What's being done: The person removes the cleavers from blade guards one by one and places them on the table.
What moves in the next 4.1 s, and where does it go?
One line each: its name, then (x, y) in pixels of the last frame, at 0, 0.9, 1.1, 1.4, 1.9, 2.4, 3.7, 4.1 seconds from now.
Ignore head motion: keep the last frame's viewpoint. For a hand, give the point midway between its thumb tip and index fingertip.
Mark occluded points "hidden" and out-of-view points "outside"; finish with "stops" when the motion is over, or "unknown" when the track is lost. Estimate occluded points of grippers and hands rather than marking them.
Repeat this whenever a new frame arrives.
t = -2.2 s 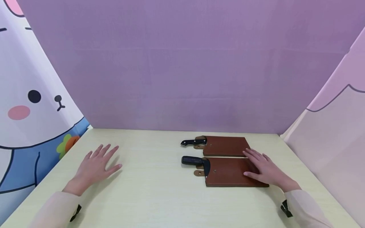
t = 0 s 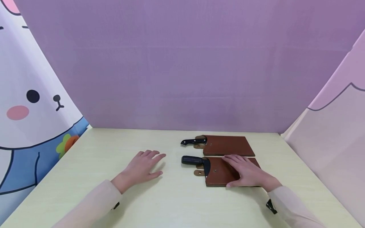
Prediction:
left hand: (162, 164) (181, 162) (184, 163) (188, 163) (193, 159) (197, 160) (199, 163) (199, 163)

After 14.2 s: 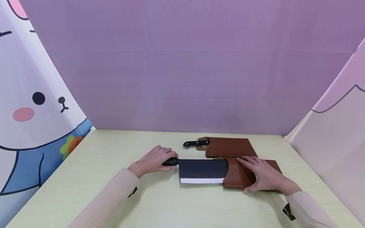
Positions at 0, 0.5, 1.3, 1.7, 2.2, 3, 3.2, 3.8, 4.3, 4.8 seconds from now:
black-bladed cleaver with ribbed handle: (188, 168) (186, 168) (181, 168) (177, 168) (169, 169) (157, 171) (154, 172) stops
brown leather blade guard: (250, 175) (251, 175) (252, 175) (253, 175) (249, 176) (245, 176) (242, 177) (239, 177) stops
left hand: (174, 163) (171, 163) (166, 163) (161, 164) (153, 165) (141, 167) (139, 168) (136, 168) (137, 170) (137, 171)
right hand: (239, 174) (241, 175) (243, 175) (242, 175) (239, 176) (234, 176) (232, 177) (229, 177) unknown

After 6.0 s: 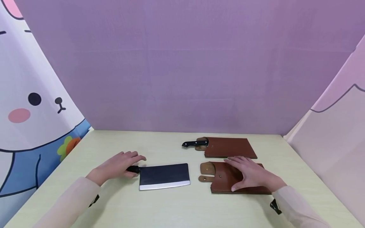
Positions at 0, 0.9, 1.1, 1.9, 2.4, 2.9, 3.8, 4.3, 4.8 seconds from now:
left hand: (140, 168) (161, 163) (167, 160) (178, 149) (185, 146) (187, 145) stops
right hand: (227, 175) (224, 162) (223, 159) (223, 152) (221, 148) (223, 148) (221, 148) stops

